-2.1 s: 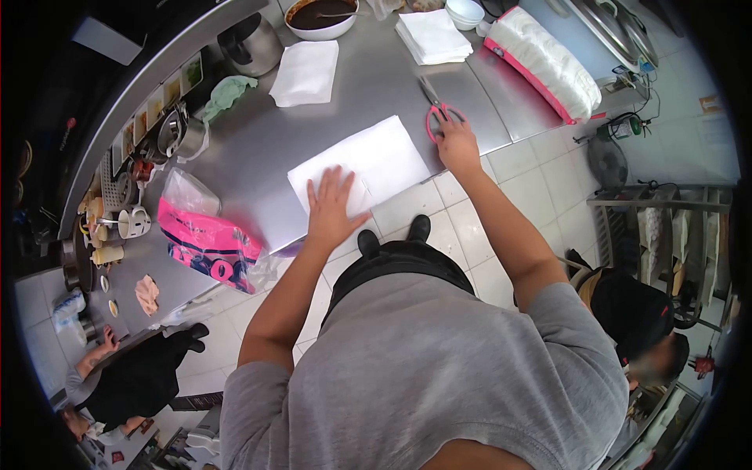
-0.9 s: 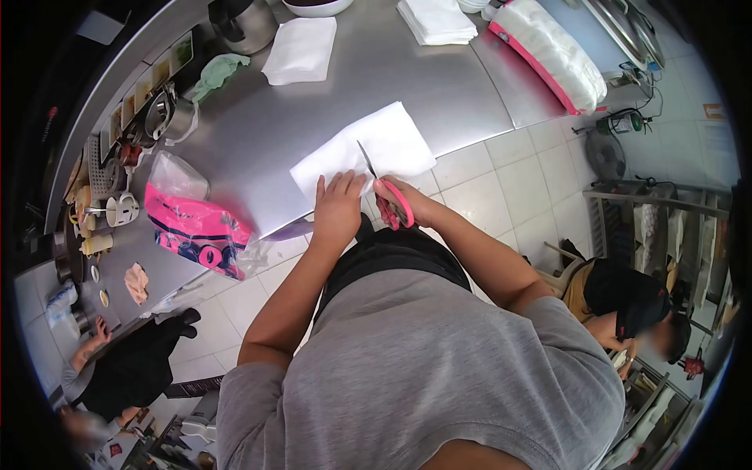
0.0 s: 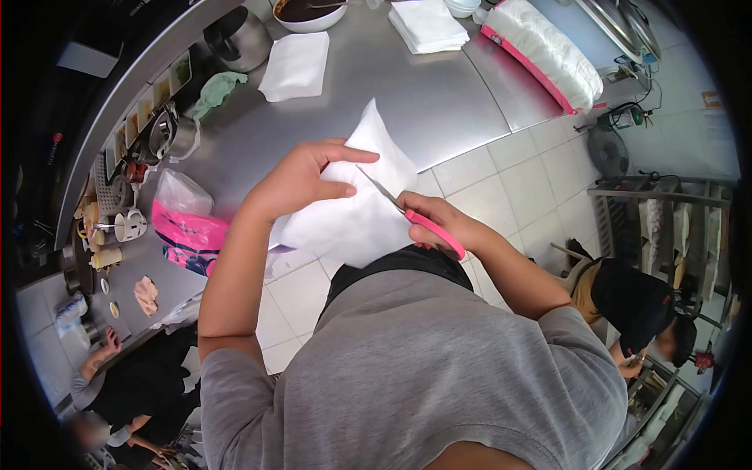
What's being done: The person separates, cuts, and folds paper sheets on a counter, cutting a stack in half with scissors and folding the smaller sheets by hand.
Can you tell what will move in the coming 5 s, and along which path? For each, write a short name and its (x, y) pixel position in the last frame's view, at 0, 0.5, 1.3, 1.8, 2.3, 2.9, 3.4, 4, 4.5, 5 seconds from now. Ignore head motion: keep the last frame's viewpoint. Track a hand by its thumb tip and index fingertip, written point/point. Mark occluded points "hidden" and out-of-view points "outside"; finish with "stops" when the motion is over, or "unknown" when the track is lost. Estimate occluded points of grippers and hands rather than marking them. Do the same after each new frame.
pink-handled scissors: (411, 215) (409, 222) (394, 254) (430, 134) (423, 79) stops
stack of white paper sheets: (356, 200) (347, 196) (352, 228) (337, 159) (325, 153) (357, 124) (335, 107) (306, 151) (304, 150) (299, 150)
left hand: (352, 192)/(377, 157) (340, 201)/(371, 154) (354, 257)/(394, 172) (314, 163)/(322, 116) (295, 173)/(284, 156) (308, 153)/(291, 136) (298, 131)/(280, 122) (289, 158)/(276, 157) (280, 161)/(262, 165) (297, 156)/(287, 158)
right hand: (401, 231)/(401, 220) (394, 242)/(397, 228) (378, 275)/(373, 251) (415, 143)/(427, 132) (355, 103)/(351, 81) (372, 107)/(376, 79) (358, 89)/(356, 74) (312, 139)/(311, 109) (314, 134)/(317, 104) (312, 142)/(318, 108)

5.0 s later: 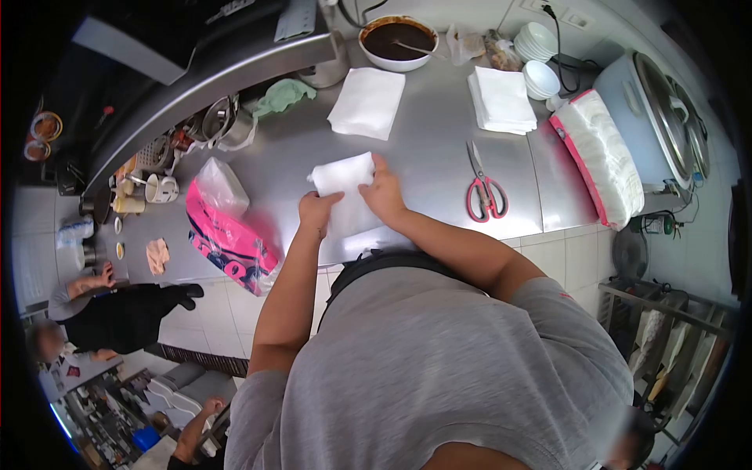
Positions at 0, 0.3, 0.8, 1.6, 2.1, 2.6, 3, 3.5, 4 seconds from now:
stack of white paper sheets: (345, 190) (368, 196) (427, 147) (392, 183) (378, 172) (453, 135) (508, 97) stops
left hand: (342, 196)/(331, 192) (355, 207)/(353, 179) (321, 159)/(325, 145) (370, 189)/(377, 175) (355, 176)/(365, 167) (418, 172)/(407, 152) (432, 188)/(433, 172) (427, 188)/(430, 173) (426, 196)/(428, 181)
right hand: (359, 188)/(375, 156) (387, 184)/(382, 168) (445, 167)/(428, 145) (417, 158)/(411, 141) (435, 144)/(417, 152) (478, 129)/(466, 117) (525, 97)/(521, 92) (523, 95)/(518, 91) (476, 95)/(491, 73)

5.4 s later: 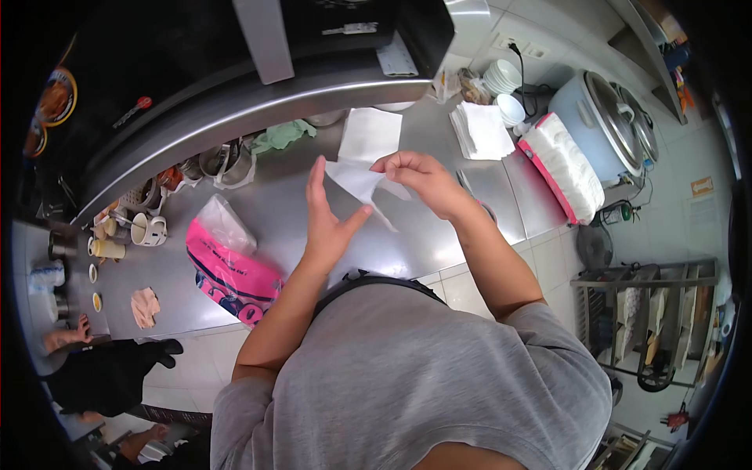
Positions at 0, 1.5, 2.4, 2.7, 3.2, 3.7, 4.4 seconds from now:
white paper sheet: (364, 188) (401, 219) (397, 235) stops
white paper sheet: hidden hidden hidden hidden (375, 194) (392, 221) (406, 206)
white paper sheet: hidden hidden hidden hidden hidden (357, 188) (299, 190)
left hand: (365, 204)/(325, 161) (357, 234)/(361, 227) (378, 245)/(364, 208) (367, 227)/(355, 202) (353, 180)/(365, 179) (345, 198)/(367, 201) (366, 242)/(340, 188)
right hand: (389, 174)/(383, 176) (451, 216)/(447, 211) (363, 165)/(364, 154) (367, 152)/(366, 153) (375, 182)/(372, 189) (425, 185)/(414, 191) (434, 178)/(417, 178)

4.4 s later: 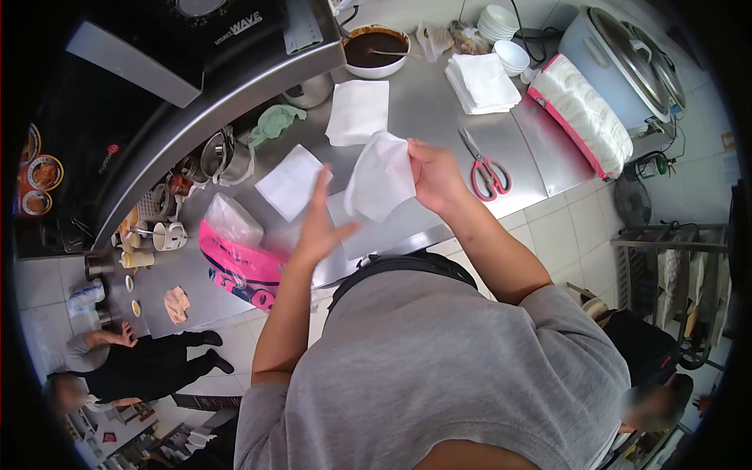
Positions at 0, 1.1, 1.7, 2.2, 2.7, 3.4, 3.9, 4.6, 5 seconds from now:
white paper sheet: (382, 176) (346, 218) (389, 208) (404, 195) stops
white paper sheet: (291, 182) (291, 182) (291, 182) (291, 182) (291, 182) (291, 182) (291, 182) (293, 175) (297, 158)
left hand: (353, 218)/(317, 168) (275, 188)/(270, 203) (334, 212)/(334, 215) (345, 234)/(329, 206) unknown
right hand: (411, 141)/(392, 144) (412, 191)/(406, 179) (432, 180)/(434, 157) (398, 211)/(397, 180) unknown

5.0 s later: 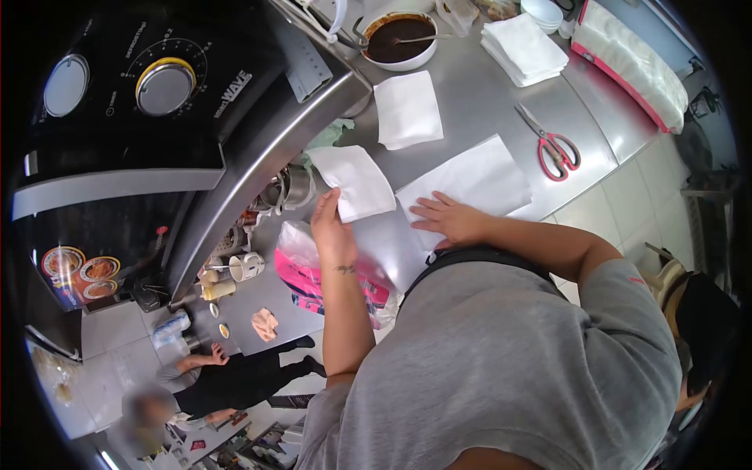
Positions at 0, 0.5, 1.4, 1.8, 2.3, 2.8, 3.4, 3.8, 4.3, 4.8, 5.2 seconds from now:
white paper sheet: (354, 182) (399, 202) (435, 219) (435, 221) (443, 231) (424, 210) (437, 233) (464, 217) (465, 202) (462, 197) (456, 204)
left hand: (333, 190)/(337, 189) (369, 205)/(379, 194) (412, 222)/(420, 221) (405, 217)/(415, 219) (413, 216)/(439, 202) (373, 241)/(379, 217) (385, 231)/(427, 199) (411, 213)/(409, 210) (413, 206)/(412, 203) (413, 201)/(409, 204) (406, 210)/(391, 209)
right hand: (433, 243)/(416, 222) (454, 218)/(446, 191) (443, 221)/(441, 220) (445, 221)/(441, 223) (450, 201)/(446, 211) (477, 192)/(457, 205) (456, 203)/(432, 193) (499, 153)/(487, 153) (503, 158)/(505, 137) (495, 151)/(498, 130) (412, 139)/(404, 132)

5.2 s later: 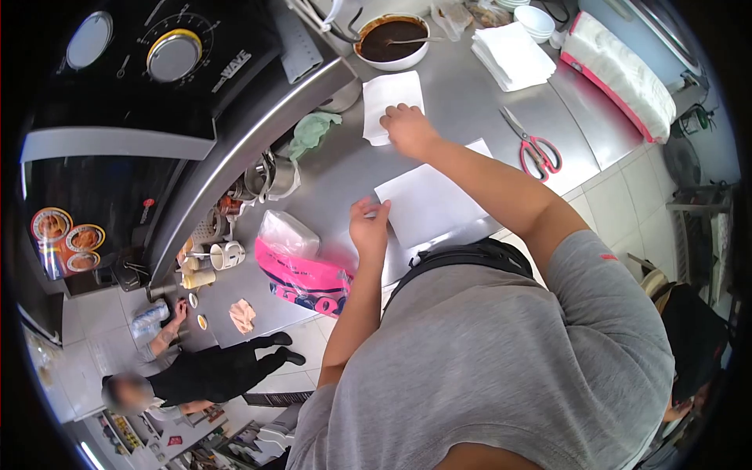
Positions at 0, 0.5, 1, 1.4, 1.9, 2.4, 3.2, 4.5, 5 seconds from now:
white paper sheet: hidden (381, 156) (406, 181) stops
white paper sheet: hidden (381, 156) (397, 201) (378, 207) (345, 190) stops
white paper sheet: hidden (382, 155) (404, 185) (403, 191) (423, 186) (400, 190) (385, 210) (422, 198) (456, 206)
left hand: (386, 204)/(371, 202) (376, 189)/(348, 174) (375, 191)/(381, 186) (360, 203)/(368, 191) (339, 208)/(309, 198) (369, 201)/(378, 192) (353, 207)/(366, 193) (398, 207)/(401, 201) (399, 205)/(396, 205)
right hand: (396, 134)/(389, 128) (382, 133)/(380, 134) (401, 185)/(400, 187) (414, 174)/(408, 178) (441, 152)/(432, 158) (441, 187)/(432, 152) (430, 230)/(422, 221) (443, 194)/(448, 199) (480, 169)/(481, 154)

